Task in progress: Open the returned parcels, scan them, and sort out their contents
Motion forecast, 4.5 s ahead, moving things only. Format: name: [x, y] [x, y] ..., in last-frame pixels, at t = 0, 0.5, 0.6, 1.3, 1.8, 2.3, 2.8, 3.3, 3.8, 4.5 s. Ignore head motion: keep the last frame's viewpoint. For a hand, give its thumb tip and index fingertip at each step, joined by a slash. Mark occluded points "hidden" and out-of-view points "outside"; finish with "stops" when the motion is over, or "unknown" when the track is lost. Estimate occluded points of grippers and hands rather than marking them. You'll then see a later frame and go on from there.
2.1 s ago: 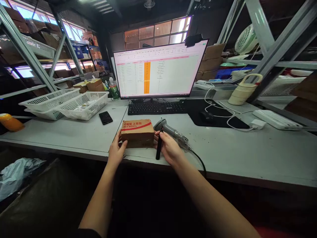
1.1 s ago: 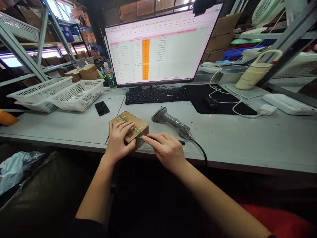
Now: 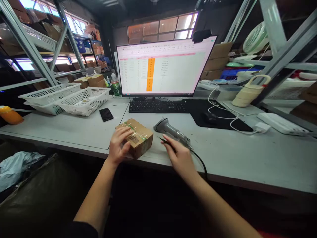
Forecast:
black utility knife: [168, 143] [155, 149] [154, 145] [164, 150] [165, 152] [168, 151] [181, 154] [174, 149] [166, 147] [162, 134]
left hand: [129, 138]/[132, 130] [121, 145]/[124, 141] [124, 155]/[126, 149] [137, 149]/[137, 142] [135, 148]/[138, 143] [139, 148]/[139, 142] [141, 148]/[141, 142] [143, 148]/[142, 142] [127, 133]/[125, 126] [138, 148]/[133, 141]
right hand: [165, 143]/[159, 138] [153, 141]/[151, 142] [153, 135]/[152, 136] [161, 152]/[151, 147] [154, 153]/[146, 148] [159, 150]/[151, 146] [171, 150]/[162, 146] [163, 147]/[155, 143] [167, 146]/[162, 145] [140, 137]/[139, 138]

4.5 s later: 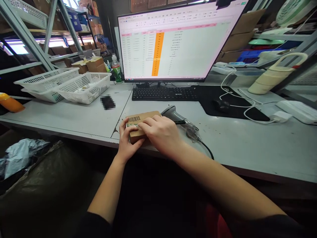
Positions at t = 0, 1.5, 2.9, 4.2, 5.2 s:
small cardboard box: [142, 126] [142, 126] [143, 128] [148, 127] [94, 114]
black utility knife: [171, 123] [180, 122] [232, 128] stops
left hand: [142, 138]/[137, 130] [143, 138]/[137, 131] [136, 108]/[138, 106] [133, 141]/[136, 140] unknown
right hand: [144, 126]/[143, 127] [157, 124]/[156, 127] [163, 134]/[157, 137] [169, 119]/[166, 114] [182, 111]/[182, 102]

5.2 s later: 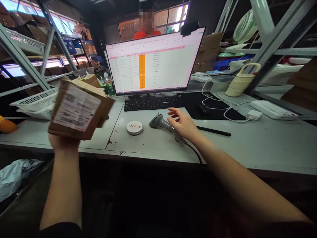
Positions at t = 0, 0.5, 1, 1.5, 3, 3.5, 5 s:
small cardboard box: [88, 128] [69, 125] [68, 129] stops
round white tin base: [135, 130] [131, 128] [132, 130] [137, 143] [135, 127] [132, 117] [137, 150]
round white tin lid with logo: [134, 126] [134, 126] [134, 126] [134, 126] hidden hidden [140, 149]
right hand: [167, 119]/[167, 110] [131, 140]/[128, 126] [132, 119]/[127, 128] [159, 122]/[161, 110] [170, 118]/[167, 118] [170, 111]/[166, 106] [142, 149]/[137, 136]

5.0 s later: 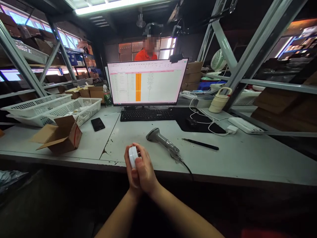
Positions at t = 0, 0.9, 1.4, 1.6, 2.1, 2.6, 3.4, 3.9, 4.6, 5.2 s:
round white tin base: [132, 157] [131, 162] [123, 161] [123, 161] [125, 164] [129, 163] [131, 166] [129, 166] [126, 166] [124, 167]
round white tin lid with logo: [136, 157] [136, 161] [143, 146] stops
white pouch with logo: hidden hidden [122, 161] [123, 161] [129, 160] hidden hidden [130, 166] [132, 165] [129, 181]
right hand: [137, 156]/[132, 144] [134, 173]/[123, 152] [141, 153]/[145, 145] [140, 153]/[138, 146] [126, 167]/[120, 164] [132, 162]/[132, 165] [133, 176]/[130, 164] [135, 167]/[134, 160] [142, 163]/[140, 163] [143, 189]/[137, 192]

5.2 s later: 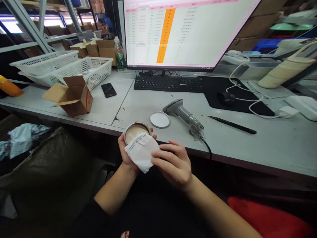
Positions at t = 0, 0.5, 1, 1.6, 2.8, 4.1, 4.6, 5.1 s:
round white tin base: [137, 137] [145, 143] [149, 143] [149, 144] [144, 145] [154, 150] [160, 154] [163, 154]
round white tin lid with logo: [159, 120] [159, 120] [159, 120] [158, 120] [152, 144] [154, 142] [170, 152] [171, 153]
white pouch with logo: [142, 151] [150, 141] [150, 144] hidden hidden hidden hidden hidden
left hand: [125, 131]/[138, 124] [136, 133]/[146, 126] [140, 133]/[150, 127] [158, 158]/[143, 126] [133, 130]/[150, 130] [151, 138]/[170, 142] [157, 159]/[162, 133] [163, 171]/[159, 135]
right hand: [157, 161]/[150, 162] [158, 140]/[154, 130] [155, 143]/[150, 134] [152, 129]/[160, 109] [152, 169]/[154, 116] [179, 133]/[157, 120] [171, 182]/[173, 123] [166, 177]/[174, 130]

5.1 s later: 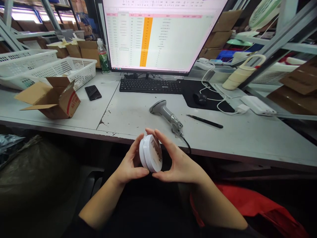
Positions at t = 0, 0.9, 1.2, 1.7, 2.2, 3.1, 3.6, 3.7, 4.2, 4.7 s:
round white tin base: [147, 154] [148, 149] [147, 147] [145, 152] [145, 154] [142, 150] [142, 148] [143, 148] [141, 145] [158, 149]
round white tin lid with logo: [154, 153] [154, 147] [152, 145] [146, 149] [146, 150] [144, 145] [142, 145] [144, 145] [142, 141] [159, 141]
left hand: [147, 170]/[143, 135] [155, 164]/[144, 133] [152, 161]/[144, 134] [131, 142]/[150, 140] [125, 142]/[149, 139] [129, 150]/[144, 138] [125, 149]/[144, 140] [126, 148]/[143, 139] [126, 139]/[145, 132] [150, 149]/[147, 141]
right hand: [151, 176]/[154, 130] [157, 161]/[148, 131] [163, 156]/[151, 126] [146, 174]/[150, 126] [144, 174]/[152, 129] [145, 171]/[146, 133] [154, 172]/[152, 161] [146, 169]/[148, 153] [150, 151]/[150, 144] [159, 147]/[163, 127]

